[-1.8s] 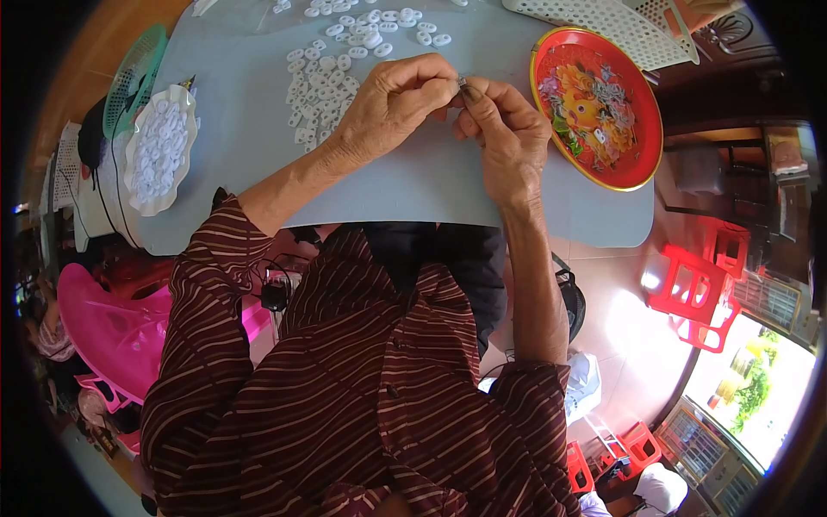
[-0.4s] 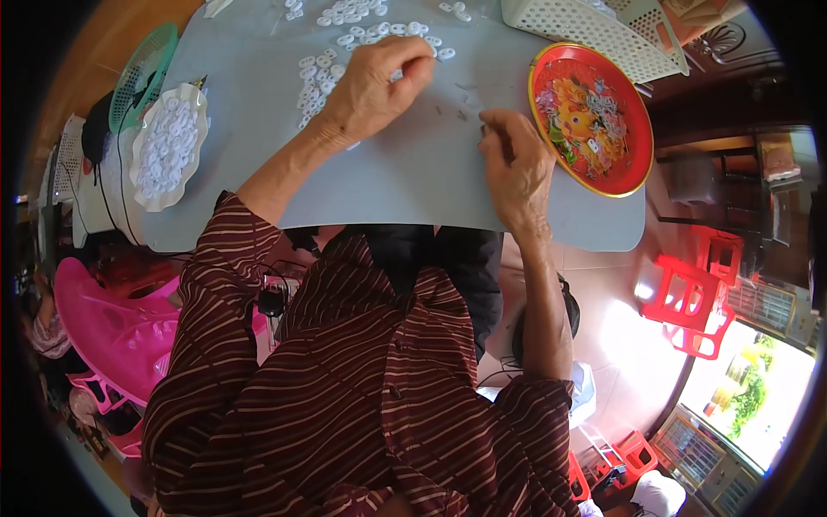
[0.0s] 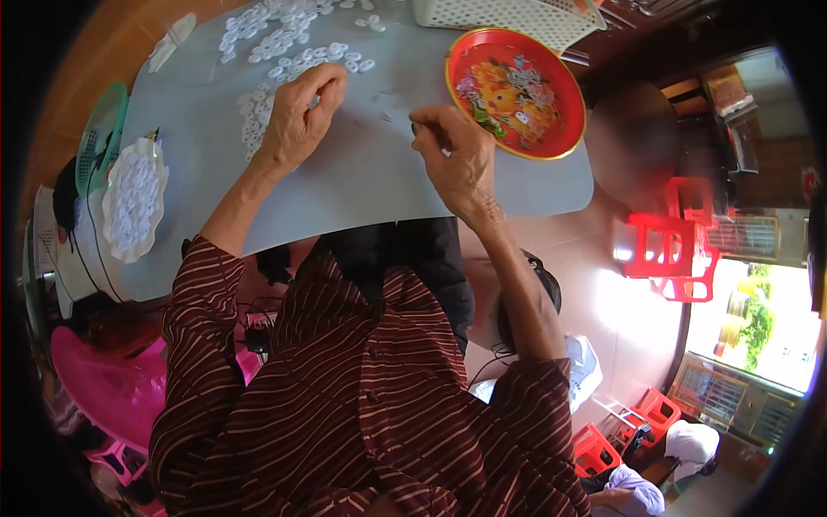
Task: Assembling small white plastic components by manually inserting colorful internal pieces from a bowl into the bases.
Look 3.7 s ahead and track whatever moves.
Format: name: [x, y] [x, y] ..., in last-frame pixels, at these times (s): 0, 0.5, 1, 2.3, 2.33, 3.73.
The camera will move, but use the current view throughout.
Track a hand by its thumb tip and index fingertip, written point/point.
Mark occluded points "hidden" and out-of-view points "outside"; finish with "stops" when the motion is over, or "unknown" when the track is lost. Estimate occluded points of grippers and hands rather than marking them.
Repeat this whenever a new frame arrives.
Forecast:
left hand: [334, 85]/[337, 83] [355, 105]/[357, 100] [367, 110]/[369, 106] [365, 111]/[365, 107] [368, 110]/[368, 106] [374, 86]/[380, 91]
right hand: [427, 125]/[425, 114] [540, 83]/[528, 71] [521, 83]/[512, 71] [529, 89]/[523, 81] [529, 90]/[523, 81] [393, 106]/[390, 102]

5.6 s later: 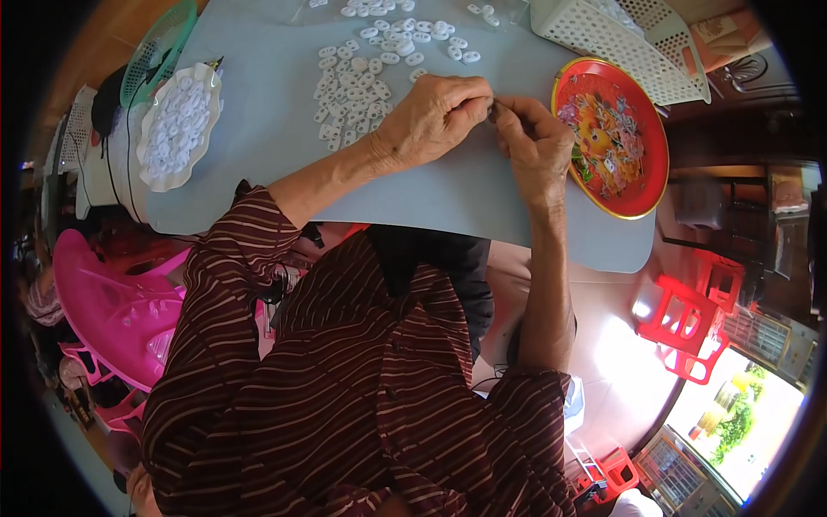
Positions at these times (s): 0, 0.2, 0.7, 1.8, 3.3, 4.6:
white plastic base with holes: [492, 105] [494, 107] hidden hidden [434, 113] [449, 152]
left hand: [482, 102]/[482, 105] [489, 102]/[488, 100] [467, 95]/[471, 87] [354, 99]/[367, 104] [422, 113]/[425, 129] [445, 151]/[445, 157]
right hand: [500, 110]/[497, 104] [502, 111]/[499, 105] [500, 111]/[501, 104] [435, 72]/[427, 62] [438, 124]/[437, 116] [575, 102]/[574, 98]

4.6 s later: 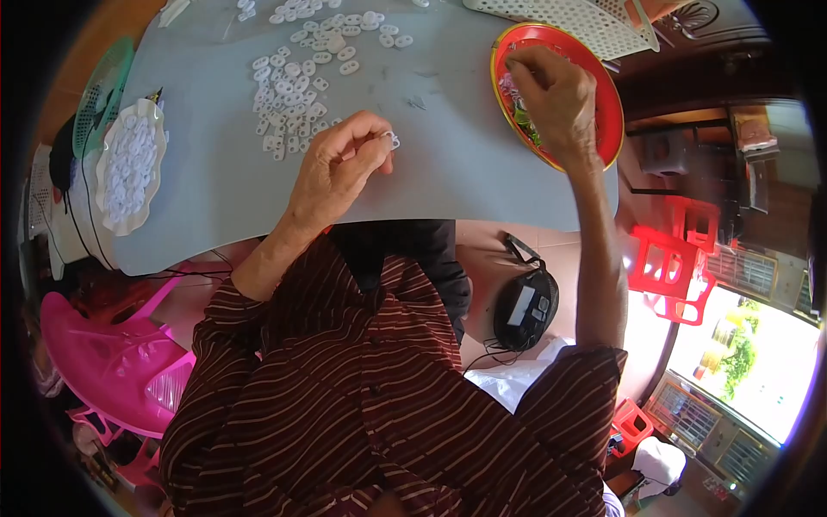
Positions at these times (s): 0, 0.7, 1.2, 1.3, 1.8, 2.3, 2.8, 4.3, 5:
white plastic base with holes: [392, 141] [400, 143] [394, 137] [398, 137] [417, 138] [416, 139] [424, 136] [429, 128] [427, 127]
white oval plastic cover: [349, 67] [349, 67] [349, 67] [349, 67] [349, 67] [349, 67] [349, 67] [349, 67] [369, 67]
left hand: [387, 141]/[389, 147] [392, 144]/[392, 149] [389, 137]/[392, 146] [394, 136]/[396, 145] [413, 139]/[411, 148] [414, 142]/[411, 149] [421, 143]/[419, 147] [370, 99]/[373, 97] [360, 76]/[351, 73]
right hand: [513, 69]/[511, 65] [445, 70]/[442, 67] [436, 114]/[438, 107] [430, 133]/[428, 126] [430, 131]/[431, 110] [428, 134]/[430, 116] [429, 127]/[433, 137] [429, 129]/[429, 127] [425, 133]/[427, 120]

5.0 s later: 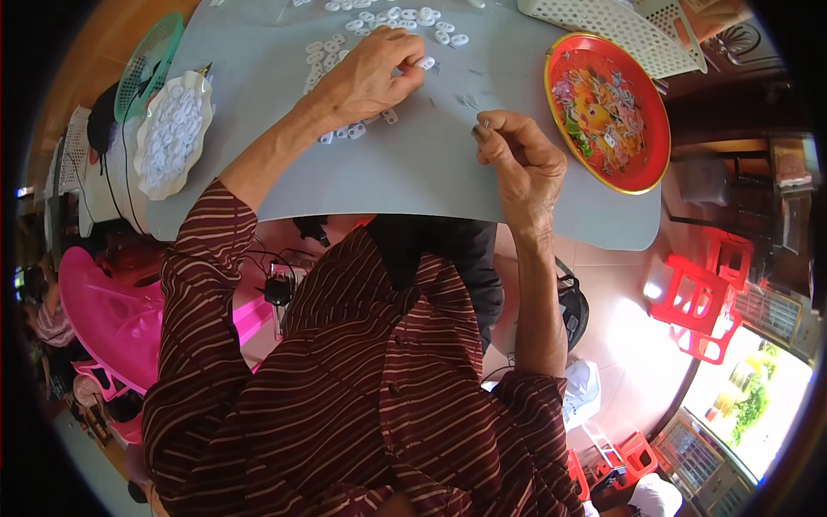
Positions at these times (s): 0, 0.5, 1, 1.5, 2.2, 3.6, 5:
white oval plastic cover: [425, 62] [471, 106] [479, 111] [488, 117] [485, 113] [479, 125] hidden
left hand: [416, 69]/[406, 66] [471, 100]/[463, 117] [475, 108]/[458, 113] [487, 121]/[459, 121] [478, 107]/[467, 114] [470, 118]/[454, 123] [486, 139]/[478, 144]
right hand: [478, 132]/[480, 120] [484, 130]/[494, 113] [481, 132]/[493, 108] [485, 131]/[492, 109] [472, 136]/[491, 103] [458, 145]/[480, 117] [610, 26]/[601, 21]

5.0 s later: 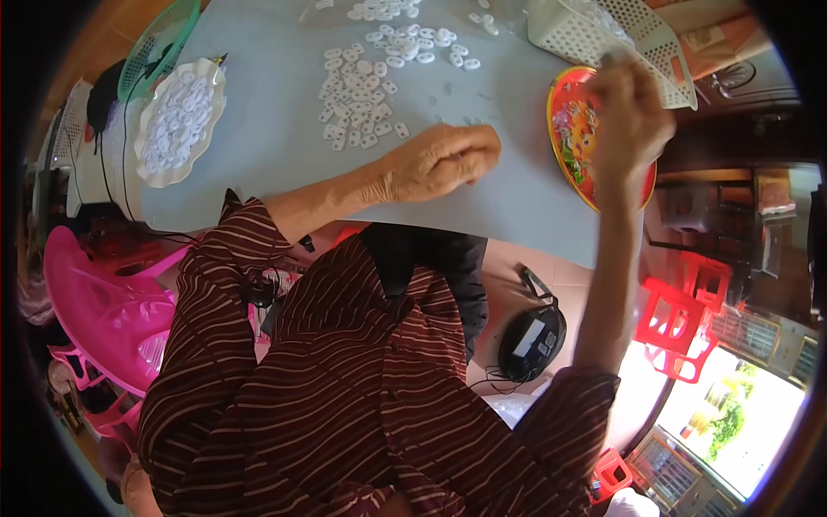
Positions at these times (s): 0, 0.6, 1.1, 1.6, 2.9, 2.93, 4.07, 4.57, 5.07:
left hand: [494, 161]/[485, 166] [493, 139]/[485, 149] [497, 160]/[487, 166] [497, 175]/[494, 173] [383, 87]/[393, 77] [380, 88]/[391, 78] [467, 138]/[508, 114] [491, 134]/[485, 137] [480, 144]/[475, 148]
right hand: [618, 68]/[609, 61] [491, 72]/[484, 60] [471, 78]/[470, 76] [472, 69]/[473, 73] [480, 156]/[484, 148] [480, 156]/[483, 148] [488, 149]/[489, 137] [497, 143]/[494, 136] [500, 140]/[497, 135]

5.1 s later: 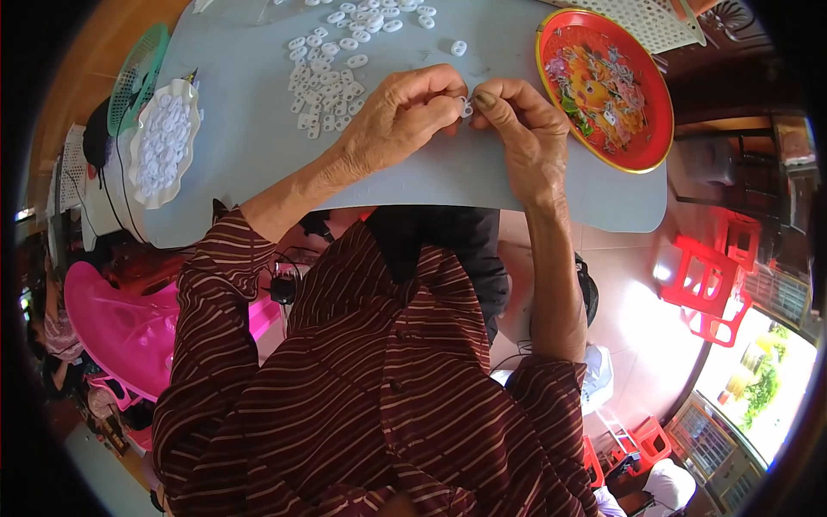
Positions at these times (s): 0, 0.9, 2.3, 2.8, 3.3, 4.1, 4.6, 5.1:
white oval plastic cover: [459, 48] [459, 48] [459, 48] [459, 48] [459, 48] [461, 46] [462, 45] [482, 71]
white plastic base with holes: [465, 107] [467, 105] [473, 101] [469, 102] [470, 98] [459, 101] [478, 94] [487, 91]
left hand: [456, 104]/[453, 110] [458, 103]/[452, 110] [466, 104]/[464, 108] [461, 104]/[462, 109] [460, 101]/[464, 103] [461, 55]/[456, 48] [463, 44]/[467, 39] [472, 68]/[484, 66]
right hand: [479, 97]/[476, 92] [480, 96]/[484, 81] [481, 91]/[477, 100] [479, 93]/[474, 95] [477, 98]/[478, 102] [459, 110]/[463, 108] [476, 100]/[473, 98] [502, 89]/[488, 89]

